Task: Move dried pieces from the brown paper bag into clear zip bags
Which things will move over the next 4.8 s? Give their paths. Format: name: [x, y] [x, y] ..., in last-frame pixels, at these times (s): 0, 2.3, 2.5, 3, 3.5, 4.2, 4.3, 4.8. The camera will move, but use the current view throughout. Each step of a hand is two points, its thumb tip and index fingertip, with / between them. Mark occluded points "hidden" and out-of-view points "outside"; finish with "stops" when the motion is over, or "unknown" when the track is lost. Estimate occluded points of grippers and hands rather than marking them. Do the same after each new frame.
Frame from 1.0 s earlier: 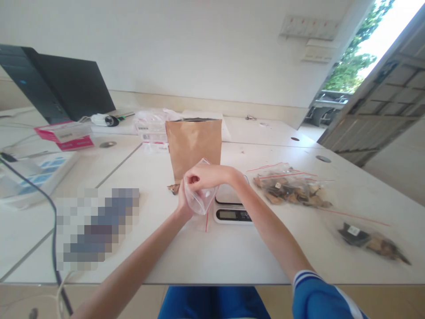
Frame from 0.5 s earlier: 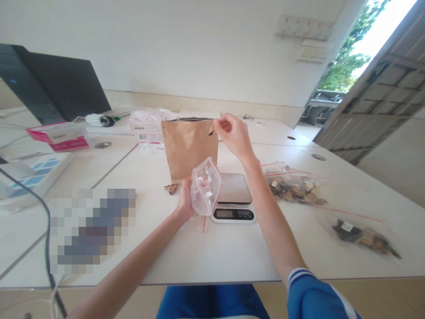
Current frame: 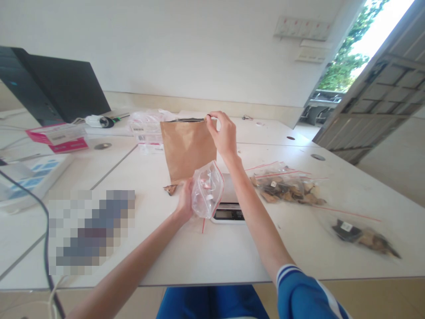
clear zip bag with red seal: hidden hidden [203, 191] [202, 191] [202, 192] [202, 191] [203, 190] [207, 184]
curled brown dried piece: [171, 189] [158, 151] [197, 112] [198, 116] [200, 116] hidden hidden hidden
right hand: [208, 117]/[206, 118] [154, 161]/[144, 150] [192, 121]/[191, 102] [193, 120]/[196, 104] [197, 122]/[192, 107] [195, 126]/[191, 120] [196, 127]/[192, 128] [214, 160]/[204, 160]

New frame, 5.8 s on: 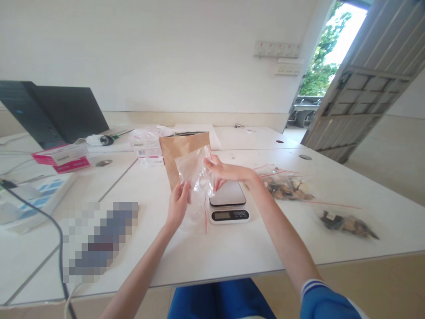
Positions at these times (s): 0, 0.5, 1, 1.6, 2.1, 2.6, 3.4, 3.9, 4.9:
clear zip bag with red seal: [196, 175] [191, 199] [191, 209] [189, 216] [188, 216] [188, 211] stops
clear zip bag of dark dried pieces: [278, 182] [278, 182] [278, 182] [272, 186] [266, 163] [223, 161] [224, 153] [222, 159] [217, 161]
left hand: [193, 182]/[190, 193] [182, 198]/[181, 209] [194, 203]/[193, 188] [199, 223]/[201, 206] [204, 229]/[196, 207] [209, 194]/[207, 188] [223, 136]/[223, 151] [214, 143]/[219, 155] [207, 136]/[206, 147]
right hand: [200, 166]/[205, 154] [225, 210]/[221, 195] [267, 178]/[259, 177] [265, 178]/[261, 175] [263, 153]/[262, 153] [221, 144]/[223, 148] [217, 138]/[223, 147] [214, 145]/[221, 151] [211, 130]/[219, 146]

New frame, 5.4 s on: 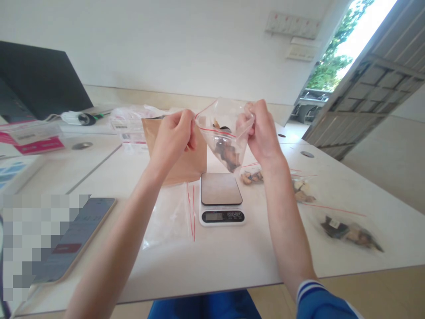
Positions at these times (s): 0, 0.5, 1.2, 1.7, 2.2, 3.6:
clear zip bag of dark dried pieces: [224, 137] [221, 155] [195, 187] [192, 181] [190, 184] hidden
handful of dark and tan dried pieces: hidden hidden [195, 185] [191, 181] [187, 176] [187, 171]
left hand: [192, 111]/[191, 133] [195, 145]/[214, 153] [186, 176]/[192, 177] [171, 172]/[184, 167] [174, 175]/[183, 172] unknown
right hand: [247, 96]/[254, 118] [228, 120]/[241, 131] [204, 180]/[201, 189] [185, 177]/[186, 180] [180, 187]/[179, 177] [181, 179]/[174, 175]

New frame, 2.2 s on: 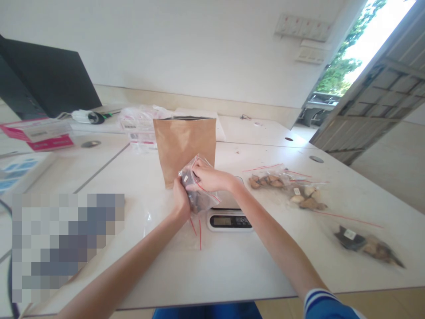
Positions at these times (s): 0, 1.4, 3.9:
handful of dark and tan dried pieces: [196, 178] [197, 173] [189, 122]
right hand: [188, 189]/[188, 179] [190, 181]/[184, 177] [181, 122]/[181, 123]

